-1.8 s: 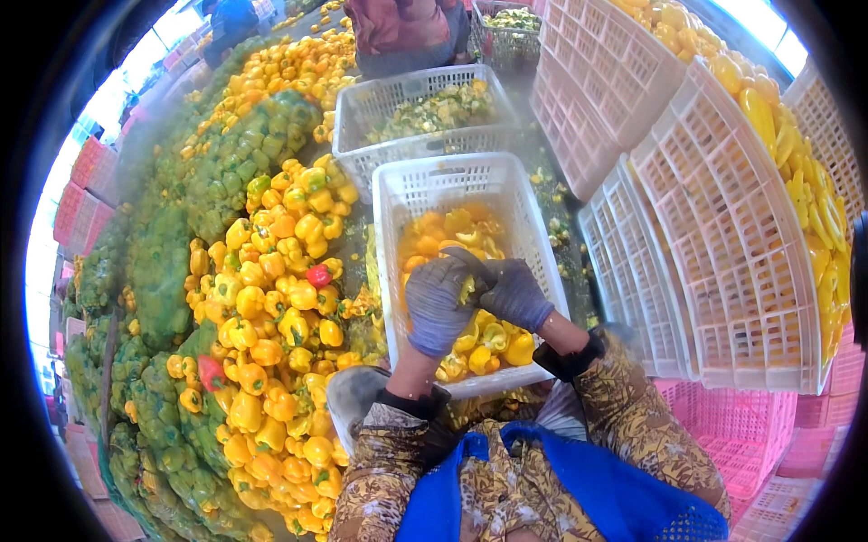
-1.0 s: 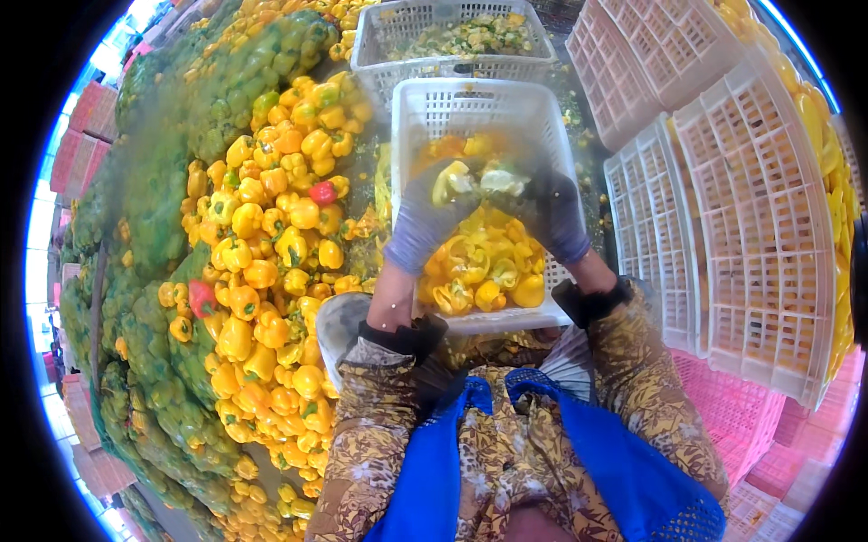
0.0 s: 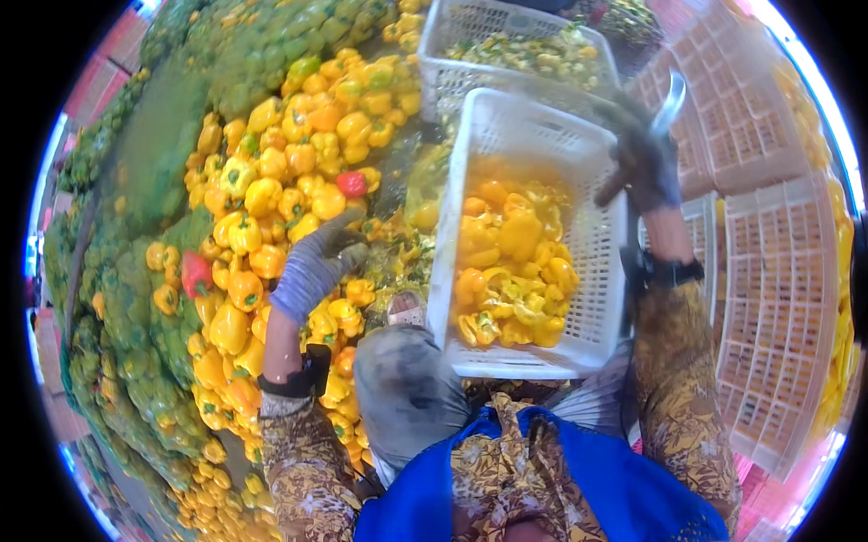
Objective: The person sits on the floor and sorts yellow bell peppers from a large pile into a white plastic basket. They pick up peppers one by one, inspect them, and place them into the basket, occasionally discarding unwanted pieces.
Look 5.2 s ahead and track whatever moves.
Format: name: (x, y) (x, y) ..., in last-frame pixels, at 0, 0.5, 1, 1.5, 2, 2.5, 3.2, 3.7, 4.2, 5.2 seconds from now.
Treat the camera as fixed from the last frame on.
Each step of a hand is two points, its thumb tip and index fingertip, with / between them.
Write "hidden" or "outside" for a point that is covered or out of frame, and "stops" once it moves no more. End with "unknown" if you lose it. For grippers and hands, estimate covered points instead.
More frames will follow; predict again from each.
curved knife: (654, 135) (553, 251) (551, 294) (524, 278) (555, 314) hidden hidden hidden (667, 140) hidden
yellow bell pepper: hidden hidden (348, 282) (488, 257) (569, 266) (563, 266) (568, 283) (541, 278) (497, 253) hidden
left hand: (363, 261)/(360, 219) (353, 324)/(351, 302) (357, 297)/(337, 268) (470, 270)/(459, 215) (553, 287)/(563, 244) (548, 278)/(544, 231) (544, 289)/(539, 251) (535, 283)/(525, 252) (448, 239)/(420, 179) (388, 268)/(370, 236)
right hand: (619, 117)/(609, 111) (529, 266)/(538, 215) (531, 276)/(519, 259) (517, 299)/(525, 242) (532, 293)/(528, 265) (567, 278)/(570, 239) (562, 296)/(569, 269) (548, 264)/(551, 253) (608, 156)/(602, 148) (495, 303)/(484, 279)

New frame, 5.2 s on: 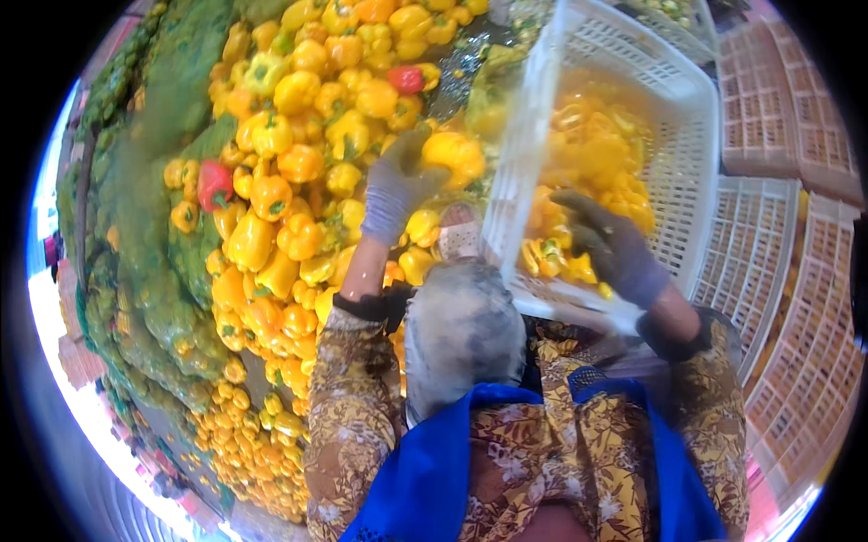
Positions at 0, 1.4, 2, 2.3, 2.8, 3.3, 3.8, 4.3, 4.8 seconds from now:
yellow bell pepper: (453, 159) (619, 219) (656, 212) (644, 205) (614, 184) (609, 175) hidden hidden hidden
left hand: (444, 173)/(424, 134) (580, 232)/(597, 193) (659, 252)/(660, 168) (629, 211)/(648, 173) (594, 187)/(615, 153) (593, 183)/(600, 145) (597, 208)/(581, 140) (426, 259)/(413, 233) (432, 272)/(414, 245)
right hand: (578, 230)/(566, 199) (669, 233)/(659, 196) (644, 237)/(671, 191) (643, 233)/(662, 193) (639, 203)/(638, 185) (639, 215)/(653, 180) (678, 141)/(674, 138) (607, 206)/(603, 189) (603, 222)/(600, 205)

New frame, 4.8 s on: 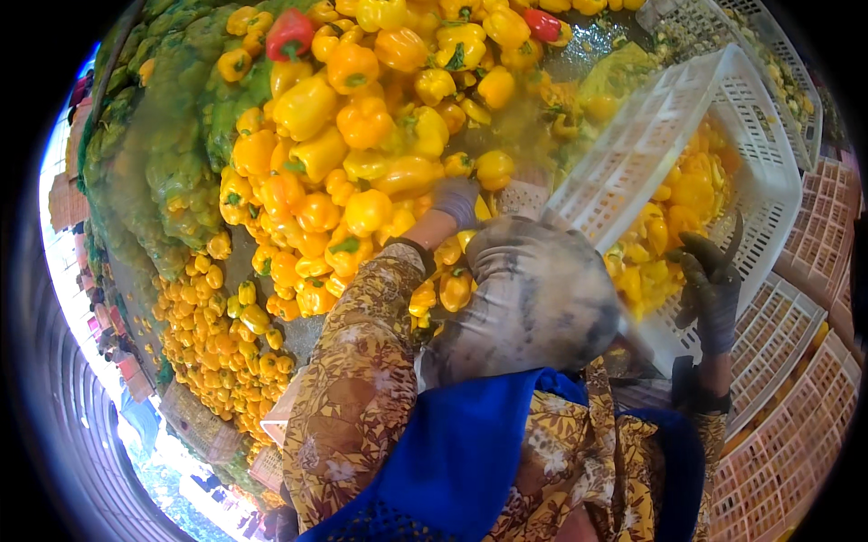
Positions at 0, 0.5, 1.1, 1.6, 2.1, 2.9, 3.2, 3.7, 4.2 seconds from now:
curved knife: (723, 264) (723, 268) (729, 246) (775, 278) (808, 308) (785, 311) (775, 302) (756, 288) (736, 274)
yellow-orange bell pepper: (494, 169) (497, 164) (763, 237) (815, 343) (804, 330) (760, 349) (767, 302) (724, 306) (732, 307)
left hand: (479, 218)/(471, 184) (500, 181)/(492, 141) (705, 224)/(741, 149) (776, 322)/(829, 267) (759, 313)/(804, 242) (729, 329)/(761, 256) (728, 318)/(768, 232) (677, 293)/(742, 236) (708, 336)/(719, 246)
right hand: (688, 255)/(687, 238) (704, 257)/(692, 234) (709, 271)/(763, 225) (761, 321)/(818, 298) (778, 324)/(791, 286) (762, 325)/(754, 283) (736, 296)/(763, 265) (684, 283)/(710, 260) (695, 300)/(688, 282)

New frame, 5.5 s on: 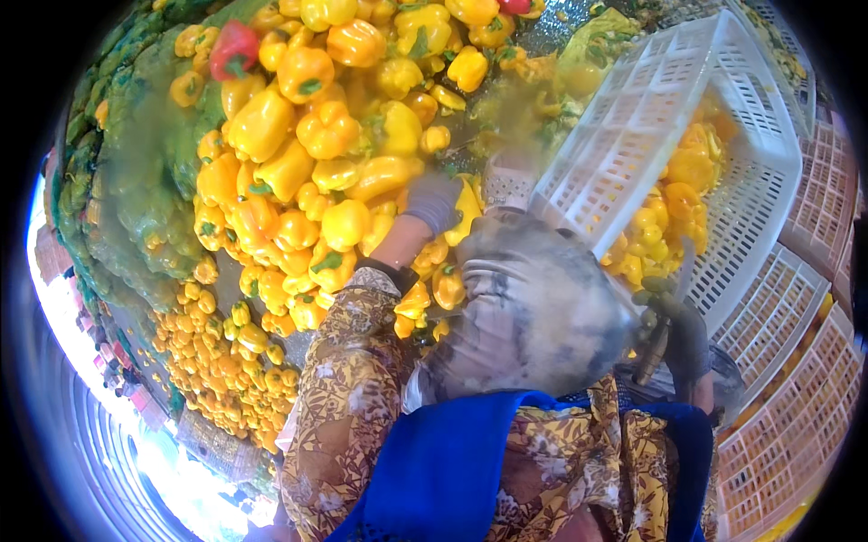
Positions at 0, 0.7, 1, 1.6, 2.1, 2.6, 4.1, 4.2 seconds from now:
curved knife: (674, 295) (692, 321) (687, 326) (780, 306) (762, 323) (747, 336) (736, 309) (732, 301)
long yellow bell pepper: (465, 210) (460, 255) (449, 189) (703, 224) (766, 264) (756, 273) (702, 309) (698, 306)
left hand: (456, 211)/(457, 179) (475, 215)/(470, 202) (443, 196)/(432, 167) (683, 323)/(757, 184) (732, 331)/(817, 300) (730, 331)/(780, 305) (718, 372)/(765, 265) (713, 370)/(764, 265)
right hand: (671, 294)/(651, 281) (678, 318)/(666, 300) (697, 301)/(678, 277) (735, 352)/(760, 252) (758, 359)/(783, 299) (718, 361)/(743, 344) (702, 325)/(768, 303) (701, 318)/(764, 297)

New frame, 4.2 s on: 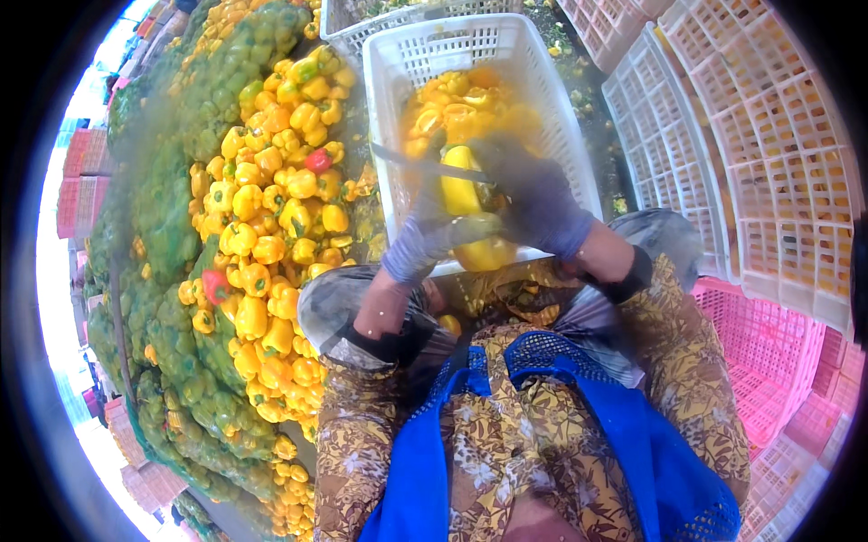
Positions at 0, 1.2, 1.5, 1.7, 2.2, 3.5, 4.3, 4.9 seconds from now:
curved knife: (468, 175) (462, 129) (461, 119) (458, 124) (481, 138) (494, 100) (441, 115) (386, 136)
long yellow bell pepper: (471, 206) (467, 220) (447, 221) (451, 244) (459, 233) (452, 181) hidden hidden
orange-yellow bell pepper: (376, 329) (376, 329) (376, 329) (376, 329) (376, 329) (376, 329) (355, 286) (314, 188)
left hand: (495, 222)/(449, 134) (468, 216)/(464, 170) (447, 222)/(451, 171) (458, 258)/(460, 188) (461, 238)/(467, 185) (302, 251)/(292, 235) (394, 310)/(384, 306) (357, 218)/(312, 145)
right hand: (484, 208)/(474, 142) (471, 149)/(478, 141) (462, 156)/(466, 156) (465, 173)/(467, 168) (478, 169)/(489, 182) (485, 130)/(488, 112) (489, 217)/(477, 199) (379, 208)/(380, 182)

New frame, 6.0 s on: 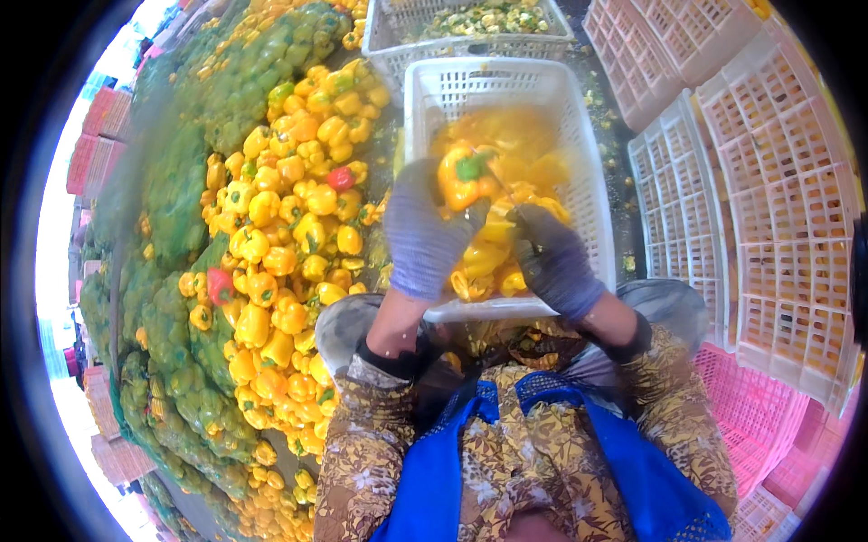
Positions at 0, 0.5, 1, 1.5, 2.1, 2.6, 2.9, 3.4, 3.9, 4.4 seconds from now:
curved knife: (507, 194) (509, 201) (512, 209) (514, 217) (555, 202) (622, 82) (558, 137) (536, 223) (496, 205) (459, 168)
orange-yellow bell pepper: (469, 176) (495, 207) (497, 233) (491, 230) (481, 257) (439, 229) hidden hidden hidden hidden
small orange-yellow bell pepper: hidden hidden hidden hidden hidden hidden hidden hidden (381, 320) (414, 192)
left hand: (480, 199)/(441, 166) (489, 222)/(472, 184) (490, 227)/(489, 195) (507, 250)/(497, 195) (475, 264)/(494, 223) (436, 237)/(410, 188) (312, 274)/(305, 255) (436, 357)/(417, 342) (381, 336)/(365, 326) (405, 232)/(370, 171)
right hand: (519, 234)/(517, 211) (495, 264)/(494, 261) (523, 223)/(509, 191) (512, 246)/(512, 203) (539, 241)/(523, 228) (598, 83)/(580, 81) (533, 159)/(525, 149) (515, 214)/(522, 200) (487, 235)/(486, 219) (428, 232)/(435, 199)

